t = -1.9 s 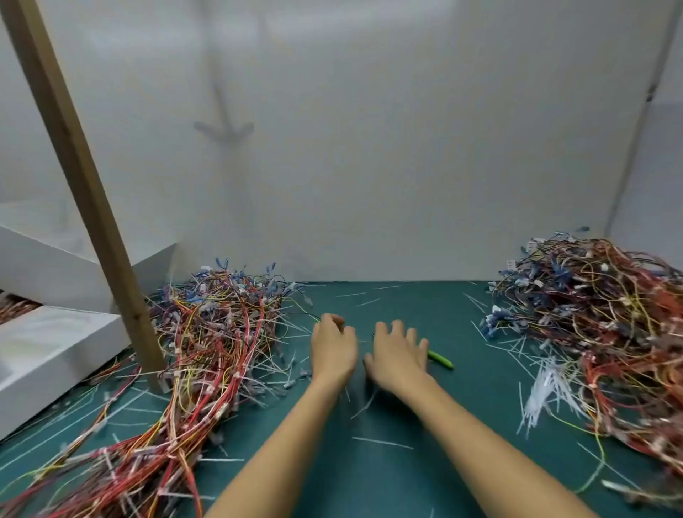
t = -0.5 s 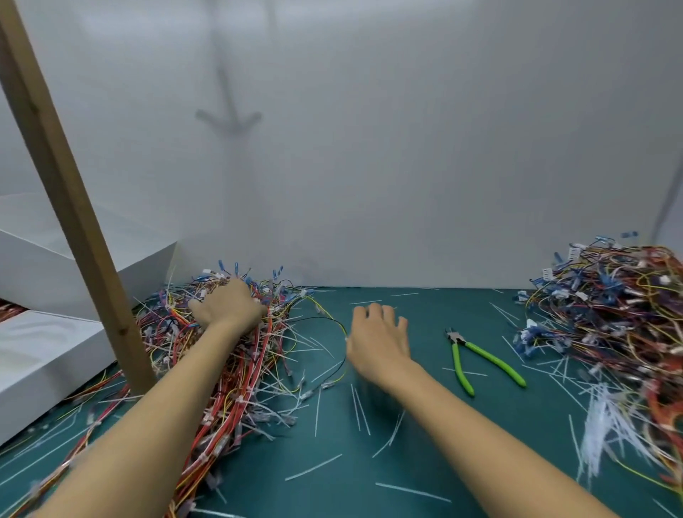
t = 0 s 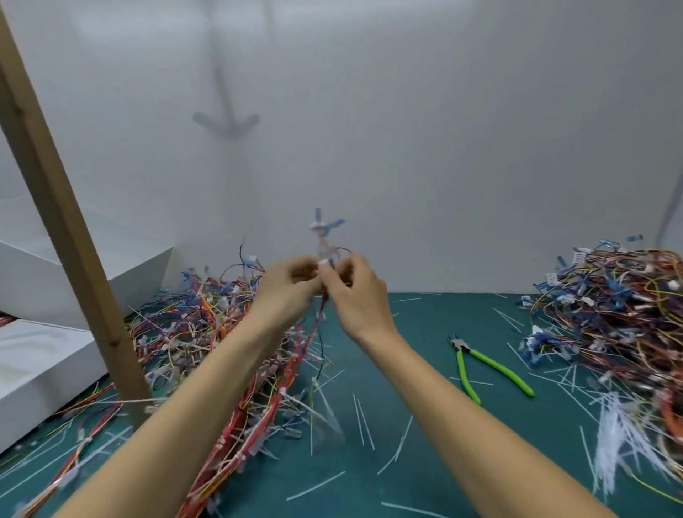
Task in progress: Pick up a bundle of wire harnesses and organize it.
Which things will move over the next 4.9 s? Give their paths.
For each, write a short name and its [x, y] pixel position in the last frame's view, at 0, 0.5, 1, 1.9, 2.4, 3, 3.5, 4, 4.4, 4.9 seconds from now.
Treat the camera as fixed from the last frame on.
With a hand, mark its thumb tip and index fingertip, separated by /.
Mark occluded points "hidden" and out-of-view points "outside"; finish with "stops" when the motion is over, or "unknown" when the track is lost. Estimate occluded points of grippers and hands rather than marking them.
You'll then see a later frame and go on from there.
multicolored wire harness with blue connectors: [320, 294] [361, 301] [461, 304] [403, 357] [393, 349] [428, 306] [430, 299] [456, 280] [453, 282] [433, 295]
red and yellow wire harness: hidden hidden [376, 434] [376, 434] [376, 434] [376, 434] [376, 434] [376, 434] [395, 426] [373, 412]
left hand: [328, 281]/[337, 272] [316, 265]/[319, 254] [297, 312]/[271, 335] [325, 342]/[319, 338] [331, 311]/[334, 307] [364, 370]/[360, 391] [365, 341]/[370, 351] [367, 326]/[374, 329] [377, 371]/[366, 388] [360, 323]/[345, 322]
right hand: [322, 263]/[331, 274] [369, 271]/[372, 245] [487, 232]/[477, 195] [408, 311]/[407, 314] [397, 375]/[402, 382] [442, 292]/[435, 303] [434, 291]/[428, 281] [456, 266]/[447, 268] [467, 270]/[458, 267] [437, 294]/[427, 294]

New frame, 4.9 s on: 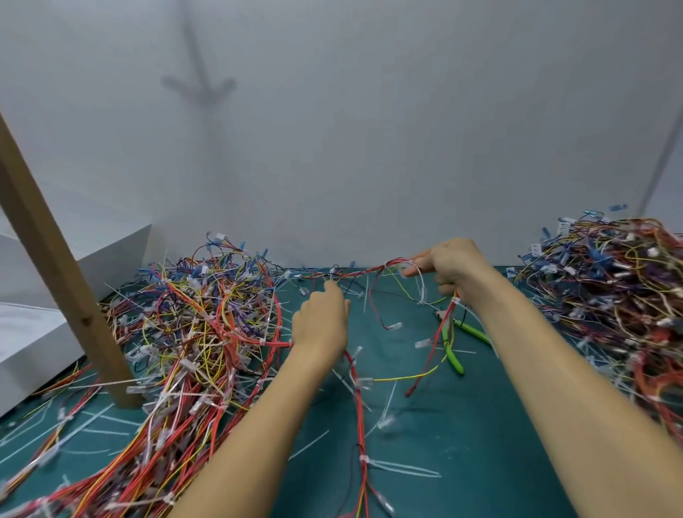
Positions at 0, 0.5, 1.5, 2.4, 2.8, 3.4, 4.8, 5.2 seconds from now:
multicolored wire harness with blue connectors: [418, 267] [426, 260] [419, 266] [374, 279] [367, 274] [388, 269] [397, 253] [406, 251]
red and yellow wire harness: [353, 379] [312, 391] [230, 447] hidden hidden hidden hidden hidden
left hand: [344, 296]/[330, 296] [293, 327]/[282, 333] [298, 289]/[286, 275] [352, 236]/[367, 243] [366, 212]/[383, 202] [409, 226]/[414, 207] [385, 201]/[393, 194] [374, 205]/[372, 179]
right hand: [422, 266]/[412, 265] [429, 260]/[425, 255] [442, 278]/[435, 258] [381, 287]/[385, 282] [368, 303]/[372, 305] [405, 189]/[407, 187] [405, 194]/[403, 189] [418, 180]/[421, 177]

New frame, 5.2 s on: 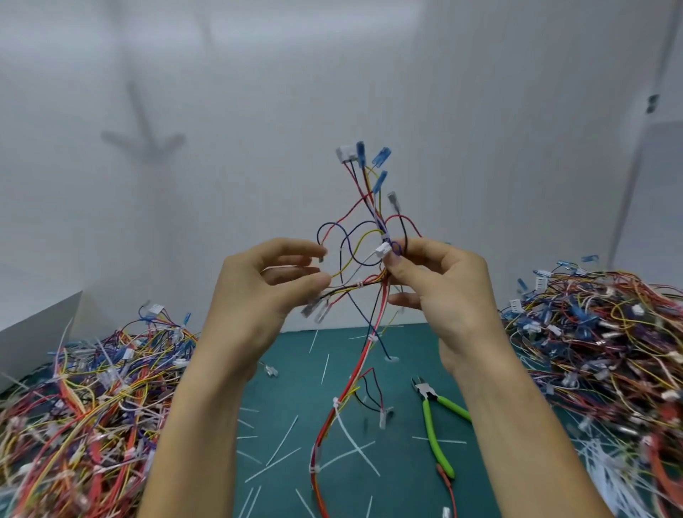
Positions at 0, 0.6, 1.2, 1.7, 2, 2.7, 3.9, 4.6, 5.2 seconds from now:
multicolored wire harness with blue connectors: [372, 331] [374, 324] [374, 322] [379, 325] [362, 326] [355, 321] [316, 317] [361, 297] [335, 302]
left hand: [329, 280]/[326, 250] [321, 263]/[326, 260] [313, 250]/[320, 244] [326, 257]/[324, 234] [353, 278]/[345, 244] [364, 262]/[361, 261] [327, 251]/[314, 246] [363, 285]/[357, 282] [340, 269]/[344, 269]
right hand: [381, 248]/[383, 245] [389, 243]/[394, 244] [392, 232]/[396, 235] [390, 235]/[389, 232] [383, 249]/[374, 236] [401, 282]/[348, 230] [375, 252]/[365, 253] [383, 252]/[380, 247] [386, 249]/[381, 228]

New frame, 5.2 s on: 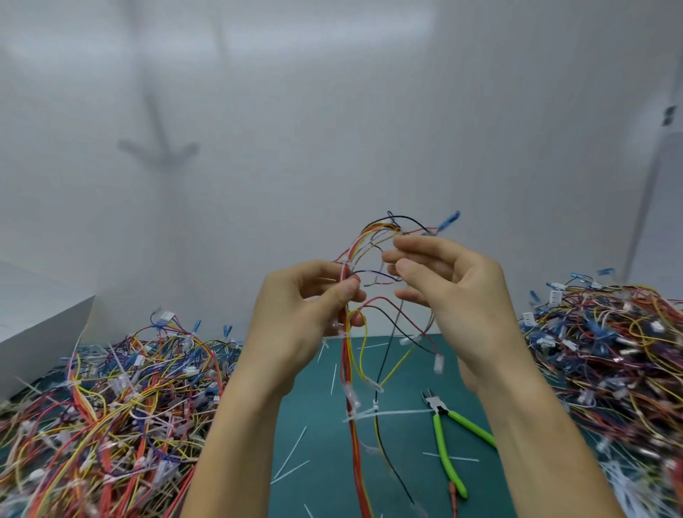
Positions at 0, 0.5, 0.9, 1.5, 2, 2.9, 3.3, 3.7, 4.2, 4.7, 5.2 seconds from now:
multicolored wire harness with blue connectors: [348, 315] [337, 316] [344, 318] [381, 322] [344, 303] [320, 284] [319, 290] [305, 289] [309, 296] [350, 311] [357, 333]
left hand: [354, 282]/[357, 282] [334, 259]/[339, 260] [340, 259]/[353, 254] [381, 349]/[378, 350] [342, 285]/[353, 280] [311, 263]/[319, 254] [315, 265]/[325, 255] [304, 263]/[321, 254] [291, 270]/[310, 262] [342, 311]/[361, 313] [308, 255]/[347, 285]
right hand: [400, 262]/[395, 241] [336, 324]/[334, 329] [339, 307]/[338, 302] [394, 268]/[393, 260] [385, 274]/[380, 260] [347, 336]/[333, 349] [374, 331]/[410, 358] [356, 349]/[361, 351] [376, 316]/[380, 317] [364, 264]/[331, 303] [352, 338]/[337, 332]

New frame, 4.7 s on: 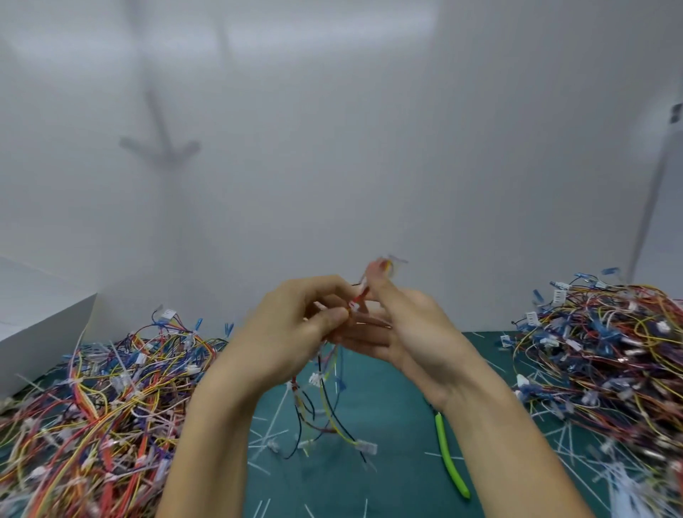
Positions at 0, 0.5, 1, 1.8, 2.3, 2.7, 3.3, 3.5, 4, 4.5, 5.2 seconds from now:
multicolored wire harness with blue connectors: [352, 310] [359, 332] [351, 320] [392, 319] [407, 332] [392, 334] [388, 338] [361, 310] [337, 271] [339, 243] [384, 326]
left hand: [344, 310]/[363, 312] [309, 254]/[349, 284] [338, 273]/[350, 265] [390, 331]/[396, 332] [351, 319]/[338, 324] [400, 352]/[393, 337] [392, 399]/[381, 397] [348, 345]/[344, 357] [306, 297]/[311, 297] [311, 259]/[316, 254] [332, 263]/[349, 244]
right hand: [366, 263]/[332, 302] [353, 337]/[339, 332] [388, 325]/[361, 307] [400, 247]/[398, 238] [451, 247]/[450, 231] [446, 246]/[440, 228] [449, 249]/[447, 237] [448, 254]/[444, 245] [423, 268]/[420, 256] [425, 263]/[424, 251] [405, 263]/[397, 253]

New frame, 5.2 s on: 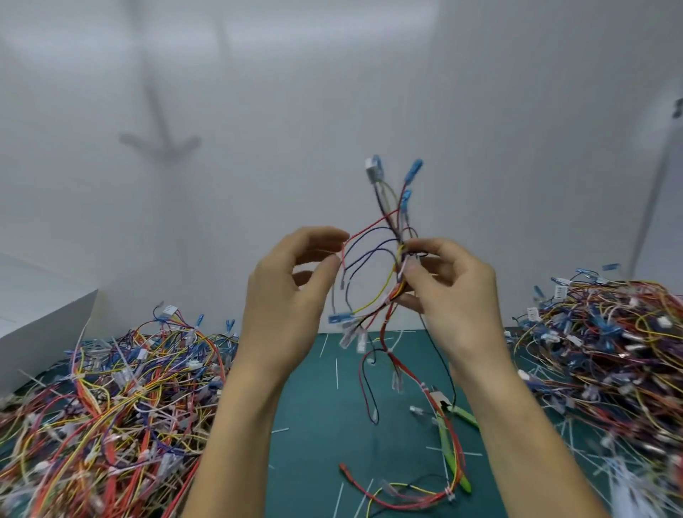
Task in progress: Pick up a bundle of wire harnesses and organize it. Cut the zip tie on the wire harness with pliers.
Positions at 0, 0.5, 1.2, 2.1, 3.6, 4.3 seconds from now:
multicolored wire harness with blue connectors: [386, 320] [352, 335] [325, 346] [311, 369] [330, 358] [334, 357]
green-handled cutting pliers: [455, 423] [455, 423] [455, 423] [438, 424] [357, 301] [365, 298]
left hand: [334, 258]/[352, 239] [340, 267]/[358, 262] [335, 276]/[335, 275] [316, 292]/[320, 305] [318, 278]/[325, 283] [335, 278]/[347, 282]
right hand: [407, 258]/[399, 248] [362, 268]/[366, 257] [352, 297]/[347, 294] [423, 407]/[438, 403] [351, 290]/[368, 332] [358, 289]/[384, 334]

